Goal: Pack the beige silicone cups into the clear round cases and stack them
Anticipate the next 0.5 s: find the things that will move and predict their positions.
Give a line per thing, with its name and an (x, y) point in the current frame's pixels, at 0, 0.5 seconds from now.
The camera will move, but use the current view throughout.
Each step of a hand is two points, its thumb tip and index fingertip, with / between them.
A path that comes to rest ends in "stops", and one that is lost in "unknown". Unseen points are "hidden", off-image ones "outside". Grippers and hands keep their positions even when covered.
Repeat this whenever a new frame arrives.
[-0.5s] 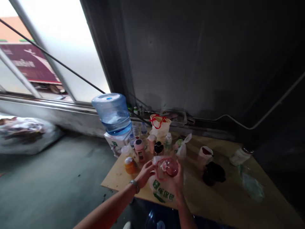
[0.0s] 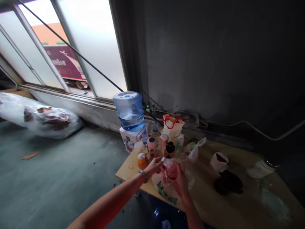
clear plastic water bottle: (169, 174) (158, 169)
pink bottle lid with handle and straw: (172, 169) (161, 165)
left hand: (167, 160)/(164, 163) (143, 168)/(147, 160)
right hand: (167, 174)/(174, 162) (161, 171)/(175, 163)

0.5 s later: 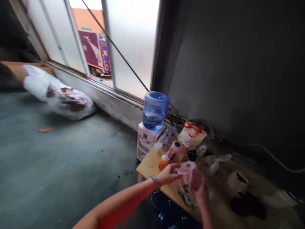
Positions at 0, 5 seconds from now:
right hand: (192, 183)/(203, 177) outside

